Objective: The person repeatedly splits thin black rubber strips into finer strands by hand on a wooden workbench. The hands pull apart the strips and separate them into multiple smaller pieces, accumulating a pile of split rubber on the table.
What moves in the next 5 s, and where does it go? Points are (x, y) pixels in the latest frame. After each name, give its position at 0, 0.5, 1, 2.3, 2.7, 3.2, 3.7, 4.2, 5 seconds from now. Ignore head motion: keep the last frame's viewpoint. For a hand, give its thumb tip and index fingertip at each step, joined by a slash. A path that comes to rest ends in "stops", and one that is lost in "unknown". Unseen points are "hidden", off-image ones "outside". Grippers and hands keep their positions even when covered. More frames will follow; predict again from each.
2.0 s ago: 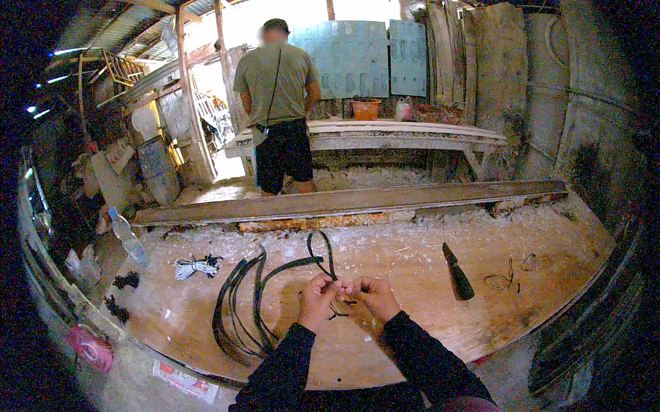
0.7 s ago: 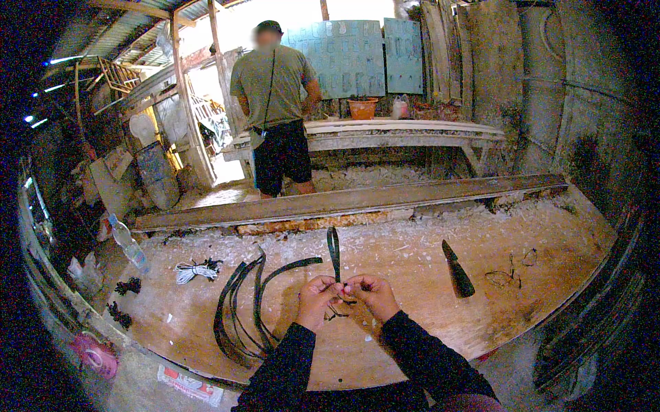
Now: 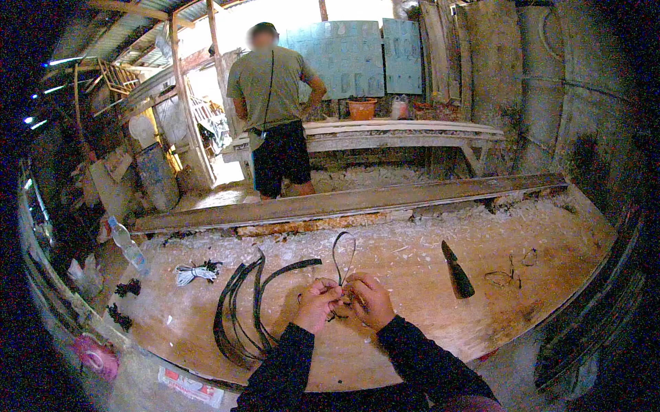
thin black rubber strip loop: (341, 268) (357, 275) (348, 292) (347, 289) (345, 289) (345, 288) (347, 288) (342, 282) (351, 285)
left hand: (338, 289)/(336, 286) (340, 292)/(332, 282) (342, 295)/(343, 288) (342, 291)/(325, 271) (340, 286)/(337, 280) (341, 289)/(342, 284) (343, 292)/(347, 290) (332, 285)/(334, 285) (343, 292)/(345, 280)
right hand: (355, 296)/(349, 288) (351, 294)/(348, 288) (352, 290)/(353, 289) (348, 292)/(350, 291) (351, 290)/(347, 290) (352, 290)/(350, 289) (347, 292)/(353, 288) (346, 294)/(356, 292) (351, 290)/(355, 273)

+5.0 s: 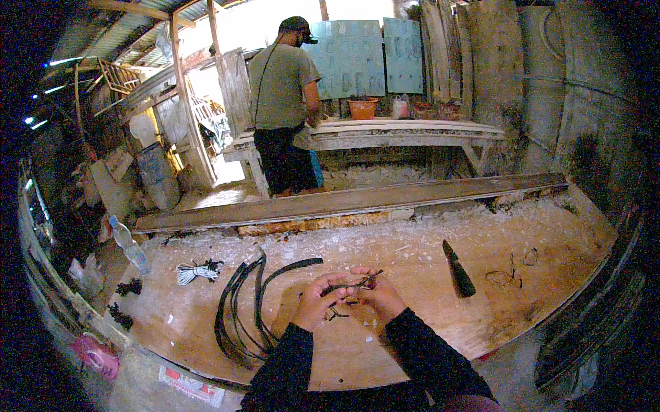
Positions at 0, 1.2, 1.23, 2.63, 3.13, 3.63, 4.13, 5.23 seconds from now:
thin black rubber strip loop: (353, 284) (368, 292) (370, 291) (346, 275) (362, 289) (323, 294) (345, 282) (329, 295)
left hand: (344, 291)/(346, 279) (356, 312)/(353, 307) (357, 314)/(355, 308) (329, 285)/(330, 283) (352, 306)/(349, 304) (308, 276)/(306, 275) (336, 290)/(332, 286) (309, 277)/(307, 277)
right hand: (353, 289)/(356, 272) (381, 276)/(379, 266) (383, 274)/(380, 265) (357, 295)/(361, 293) (379, 269)/(381, 264) (348, 311)/(342, 307) (358, 294)/(362, 291) (348, 306)/(348, 305)

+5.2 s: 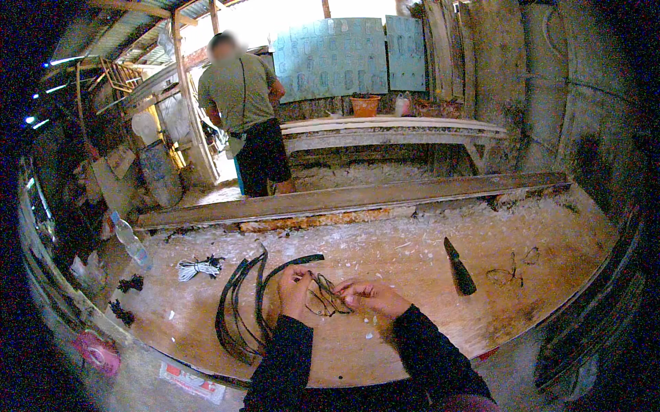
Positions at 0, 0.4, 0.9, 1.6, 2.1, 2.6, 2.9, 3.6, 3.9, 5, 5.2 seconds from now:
thin black rubber strip loop: (329, 291) (337, 288) (366, 291) (319, 294) (338, 282) (370, 289) (371, 285) (317, 292) (325, 291) (366, 288) (374, 288)
left hand: (310, 273)/(308, 274) (324, 280)/(321, 278) (360, 312)/(352, 310) (307, 275)/(304, 272) (330, 285)/(325, 283) (368, 311)/(357, 310) (368, 307)/(358, 306) (308, 273)/(308, 273) (314, 275)/(314, 274) (361, 302)/(361, 301) (370, 309)/(367, 313)
right hand: (347, 302)/(348, 302) (354, 300)/(356, 297) (373, 273)/(377, 266) (334, 314)/(331, 314) (352, 292)/(356, 291) (375, 269)/(378, 266) (376, 266)/(375, 259) (334, 317)/(324, 311) (338, 317)/(334, 312) (372, 275)/(375, 274) (379, 266)/(382, 263)

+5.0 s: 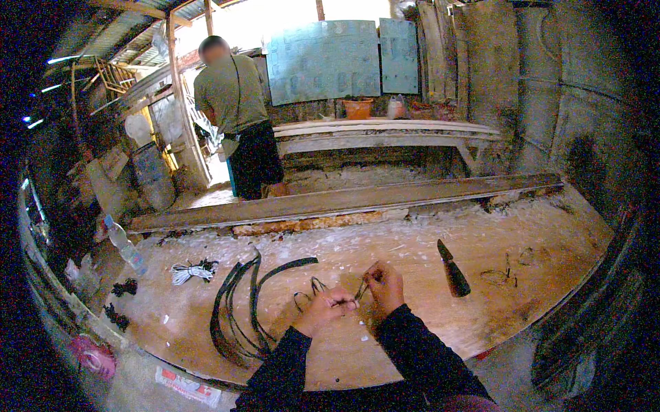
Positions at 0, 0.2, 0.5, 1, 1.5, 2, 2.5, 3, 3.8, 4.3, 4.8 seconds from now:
thin black rubber strip loop: (361, 290) (369, 290) (359, 282) (304, 292) (338, 286) (365, 287) (327, 284) (318, 295) (366, 291) (346, 281) (346, 282)
left hand: (357, 305)/(356, 304) (365, 311)/(362, 316) (346, 296)/(342, 295) (296, 272)/(294, 272) (327, 286)/(326, 284) (359, 311)/(356, 311) (305, 276)/(301, 274) (306, 277)/(307, 274) (367, 313)/(360, 321) (331, 286)/(327, 282) (326, 285)/(325, 285)
right hand: (366, 278)/(369, 276) (373, 268)/(376, 266) (370, 268)/(369, 264) (322, 327)/(315, 319) (349, 292)/(353, 290) (371, 270)/(371, 264) (349, 294)/(350, 293) (334, 326)/(329, 320) (369, 269)/(370, 269) (370, 278)/(377, 273) (361, 280)/(366, 280)

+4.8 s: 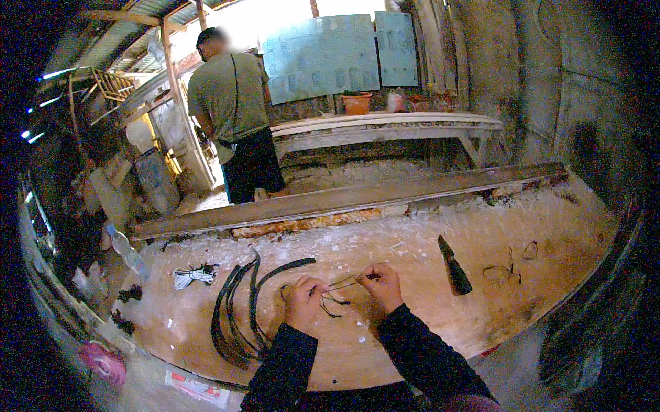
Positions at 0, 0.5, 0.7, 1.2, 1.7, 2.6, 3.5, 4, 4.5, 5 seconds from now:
thin black rubber strip loop: (343, 282) (344, 280) (342, 279) (339, 279) (338, 282) (340, 280) (328, 288) (339, 279) (327, 279) (309, 290)
left hand: (323, 285)/(322, 285) (324, 284)/(325, 290) (326, 284)/(323, 283) (319, 282)/(319, 284) (312, 277)/(318, 288) (321, 282)/(320, 284) (303, 274)/(306, 285) (304, 277)/(310, 285) (301, 277)/(299, 281) (279, 275)/(279, 276)
right hand: (359, 279)/(365, 279) (359, 276)/(365, 277) (362, 276)/(367, 276) (357, 278)/(363, 278) (354, 280)/(358, 279) (357, 278)/(360, 277) (349, 290)/(354, 290) (359, 276)/(363, 277) (350, 285)/(353, 287) (330, 304)/(333, 305)

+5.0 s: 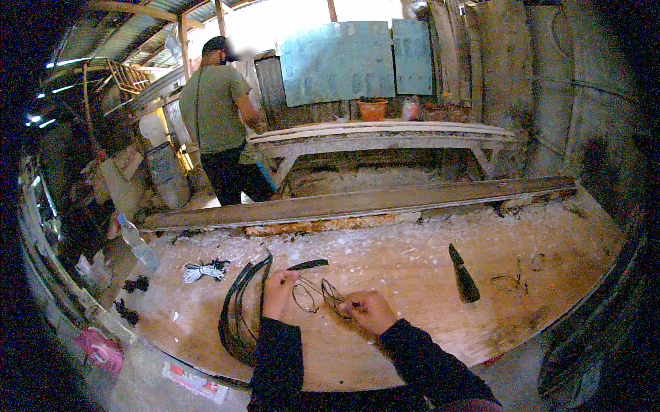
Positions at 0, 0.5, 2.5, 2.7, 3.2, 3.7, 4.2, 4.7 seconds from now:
thin black rubber strip loop: (321, 291) (346, 293) hidden hidden hidden hidden hidden hidden
wide black rubber strip: (270, 281) (273, 278) (343, 290) (342, 287) (343, 287) (345, 292) stops
left hand: (292, 275)/(290, 276) (272, 290)/(266, 282) (342, 290)/(343, 293) (343, 288)/(344, 292) (344, 290)/(344, 293) (344, 291)/(339, 289) (349, 293)/(348, 290) (342, 296)/(346, 290)
right hand: (342, 305)/(344, 307) (362, 292)/(366, 289) (352, 301)/(359, 294) (353, 301)/(359, 293) (355, 293)/(355, 293) (355, 294)/(356, 294) (355, 296)/(354, 296) (351, 302)/(351, 301)

